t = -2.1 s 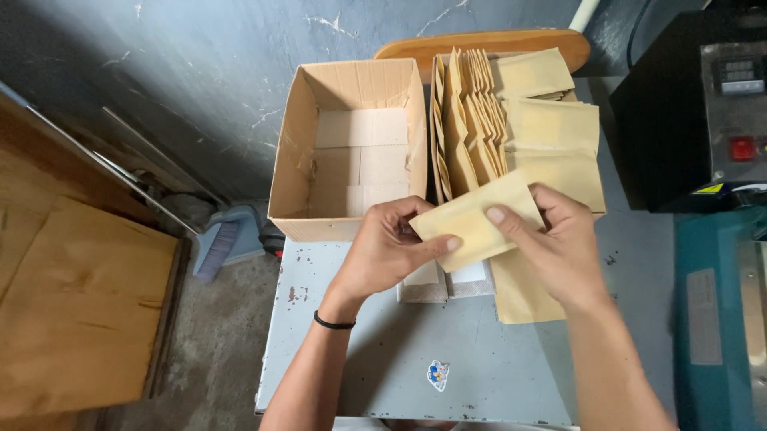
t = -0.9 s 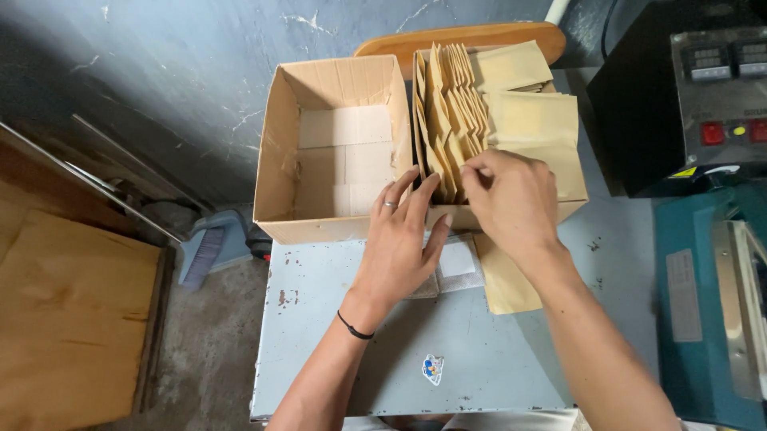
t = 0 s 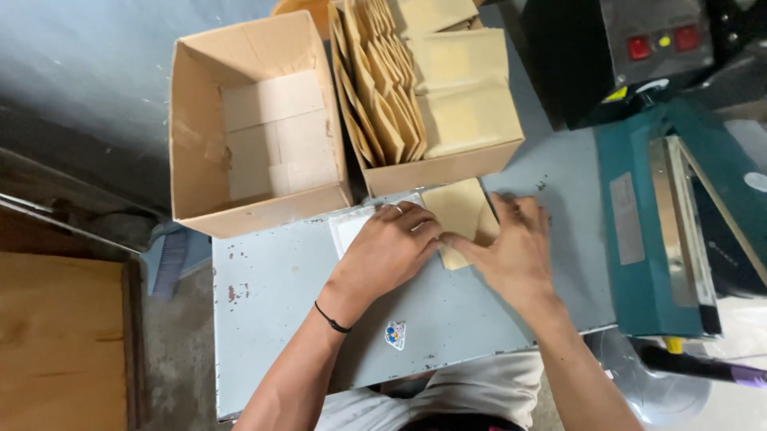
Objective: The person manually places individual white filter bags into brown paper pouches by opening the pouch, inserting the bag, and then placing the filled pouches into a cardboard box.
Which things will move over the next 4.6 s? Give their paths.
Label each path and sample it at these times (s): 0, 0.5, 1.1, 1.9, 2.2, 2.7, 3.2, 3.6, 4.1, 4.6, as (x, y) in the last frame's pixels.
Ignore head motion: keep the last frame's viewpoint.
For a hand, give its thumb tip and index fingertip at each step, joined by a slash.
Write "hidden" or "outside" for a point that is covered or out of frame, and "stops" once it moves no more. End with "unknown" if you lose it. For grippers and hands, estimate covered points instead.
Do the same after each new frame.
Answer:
brown paper pouch: (461, 220) (471, 218) (439, 205) (281, 146) (299, 124) (315, 123) (316, 125) (320, 123) (346, 123) (331, 146)
left hand: (438, 237)/(434, 232) (442, 243)/(438, 238) (399, 191)/(392, 194) (295, 161)/(307, 167) (323, 169)/(334, 162) (355, 170)/(353, 163) (348, 168)/(351, 165) (365, 180)/(360, 176) (296, 157)/(255, 120) (288, 146)/(298, 145)
right hand: (448, 237)/(494, 198) (459, 242)/(494, 201) (457, 188)/(463, 193) (366, 163)/(354, 146) (356, 175)/(355, 177) (362, 168)/(355, 161) (365, 170)/(361, 156) (371, 177)/(376, 146) (418, 152)/(418, 141) (410, 142)/(414, 133)

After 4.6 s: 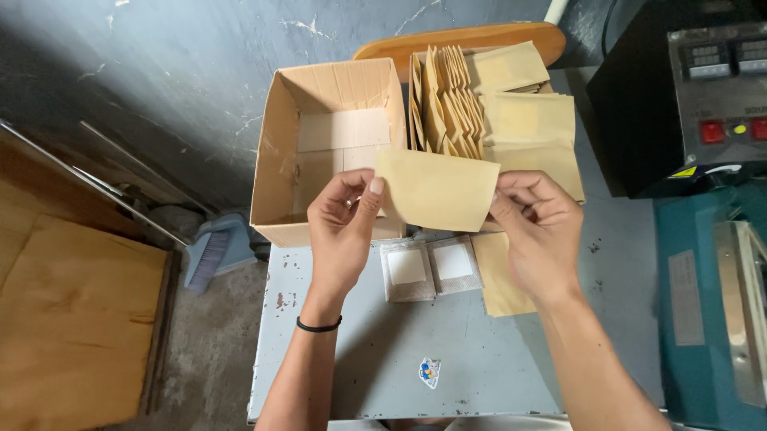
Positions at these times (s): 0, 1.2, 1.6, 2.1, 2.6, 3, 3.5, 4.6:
brown paper pouch: (436, 189) (423, 184) (376, 205) (375, 207) (376, 212) (375, 209) (375, 206) (366, 201)
left hand: (380, 179)/(387, 179) (347, 179)/(352, 162) (345, 182)/(346, 157) (343, 180)/(352, 163) (336, 179)/(363, 166) (303, 177)/(376, 162) (357, 181)/(355, 155) (343, 176)/(344, 157)
right hand: (488, 191)/(493, 184) (475, 202)/(472, 221) (409, 240)/(396, 239) (422, 236)/(400, 233) (400, 245)/(397, 245) (394, 259)/(383, 252) (397, 250)/(386, 239) (396, 281)/(442, 251)

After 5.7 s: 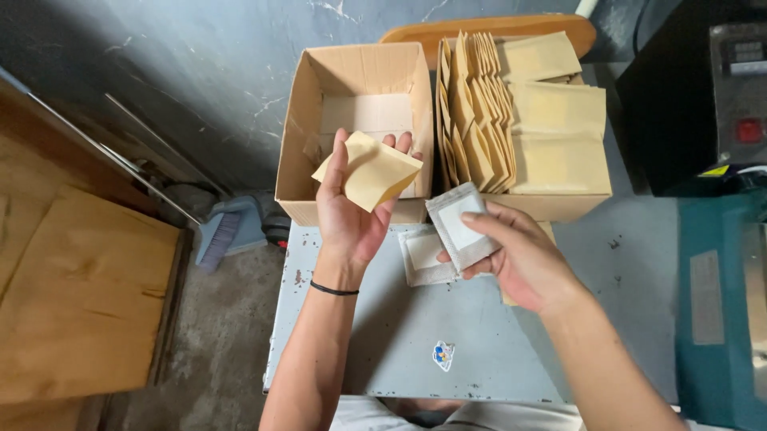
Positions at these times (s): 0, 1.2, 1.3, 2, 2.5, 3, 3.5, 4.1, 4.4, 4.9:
brown paper pouch: (369, 170) (377, 172) (379, 174) (393, 177) (411, 163) (389, 179) stops
white filter bag: (463, 226) (440, 222) (441, 225) (444, 233) (465, 208) (425, 225) (418, 225) (410, 220) (406, 220) hidden
left hand: (343, 142)/(348, 127) (356, 146)/(339, 123) (357, 146)/(341, 120) (378, 152)/(364, 114) (393, 158)/(358, 116) (363, 156)/(351, 133) (359, 151)/(364, 127) (358, 154)/(370, 130) (363, 153)/(373, 127) (368, 154)/(377, 130)
right hand: (460, 217)/(444, 211) (432, 208)/(423, 217) (432, 212)/(423, 221) (436, 221)/(424, 204) (451, 199)/(462, 201) (448, 211)/(416, 199) (437, 217)/(424, 220) (430, 217)/(414, 216) (429, 214)/(408, 210) (431, 208)/(416, 209)

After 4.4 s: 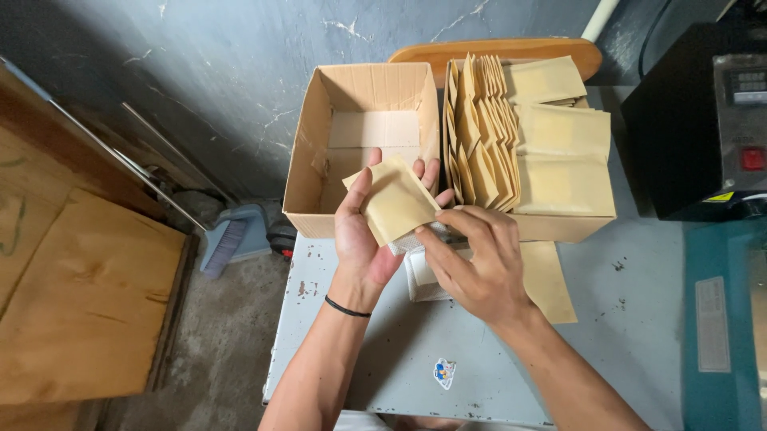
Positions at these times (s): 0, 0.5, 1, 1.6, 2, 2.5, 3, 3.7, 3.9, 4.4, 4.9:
brown paper pouch: (392, 200) (395, 200) (408, 195) (458, 181) (458, 180) (458, 181) (452, 182) (458, 187) (459, 236) (482, 220) (551, 98)
left hand: (370, 170)/(381, 145) (375, 172)/(385, 148) (408, 171)/(426, 150) (467, 224)/(459, 224) (470, 221)/(459, 230) (472, 221)/(463, 231) (471, 216)/(465, 220) (470, 225)/(466, 220) (458, 229)/(448, 211) (457, 227)/(449, 218) (427, 190)/(428, 200)
right hand: (434, 233)/(413, 229) (436, 227)/(421, 227) (475, 216)/(472, 200) (479, 209)/(482, 233) (477, 209)/(478, 236) (478, 210)/(480, 238) (484, 210)/(487, 235) (482, 210)/(492, 238) (481, 238)/(493, 249) (511, 217)/(523, 236) (572, 110)/(570, 124)

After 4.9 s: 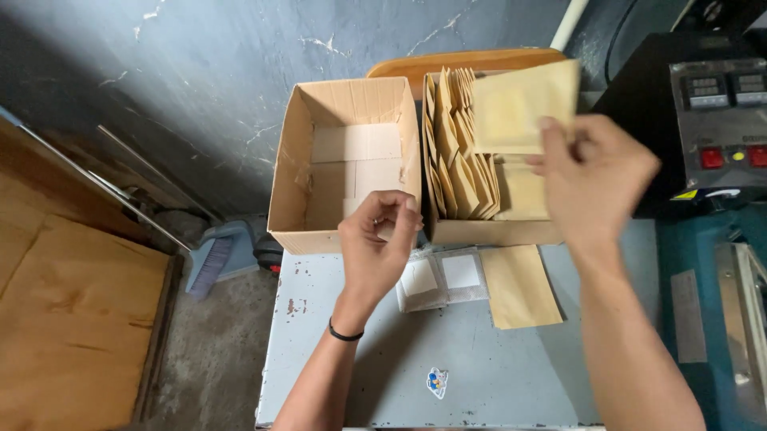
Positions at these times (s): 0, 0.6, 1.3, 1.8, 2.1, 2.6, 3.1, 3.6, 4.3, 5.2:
brown paper pouch: (524, 109) (469, 138) hidden hidden hidden hidden hidden hidden hidden hidden
brown paper pouch: (521, 285) (521, 285) (521, 285) (535, 282) (537, 278) (523, 261) (425, 192) (412, 174) (425, 190) (424, 178)
left hand: (411, 203)/(413, 212) (413, 205)/(417, 207) (477, 268)/(486, 259) (489, 298)/(493, 290) (495, 297)/(498, 290) (474, 239)/(471, 241) (374, 186)/(385, 193) (428, 216)/(409, 208) (435, 211)/(435, 210) (442, 224)/(446, 223)
right hand: (543, 120)/(543, 133) (467, 134)/(473, 135) (533, 263)/(539, 249) (509, 300)/(557, 266) (513, 294)/(560, 276) (512, 248)/(525, 259) (452, 218)/(462, 228) (433, 208)/(433, 212) (453, 218)/(445, 206) (455, 216)/(456, 207)

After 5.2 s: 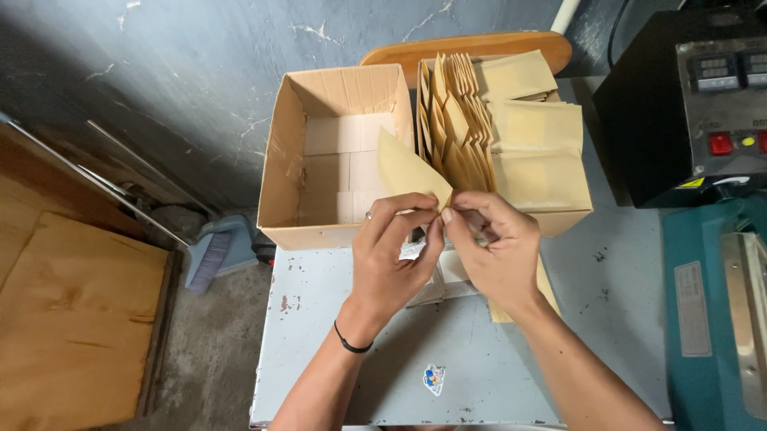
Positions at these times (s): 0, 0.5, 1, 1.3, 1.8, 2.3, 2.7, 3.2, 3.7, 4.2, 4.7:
brown paper pouch: (411, 171) (424, 178) (374, 207) (372, 208) (366, 210) (377, 212) (418, 195) (436, 190) (428, 198) (389, 206) (372, 217)
left hand: (434, 220)/(437, 218) (394, 189)/(368, 167) (363, 185)/(380, 158) (355, 184)/(372, 154) (346, 181)/(349, 159) (349, 183)/(346, 171) (391, 197)/(371, 162) (378, 188)/(394, 192) (366, 186)/(374, 191) (339, 183)/(354, 166) (333, 185)/(353, 176)
right hand: (448, 211)/(449, 201) (465, 198)/(463, 197) (414, 224)/(398, 217) (405, 229)/(386, 217) (412, 224)/(400, 216) (411, 228)/(413, 229) (463, 200)/(462, 209) (490, 185)/(483, 192) (475, 197)/(472, 201) (414, 237)/(413, 240) (389, 249)/(382, 250)

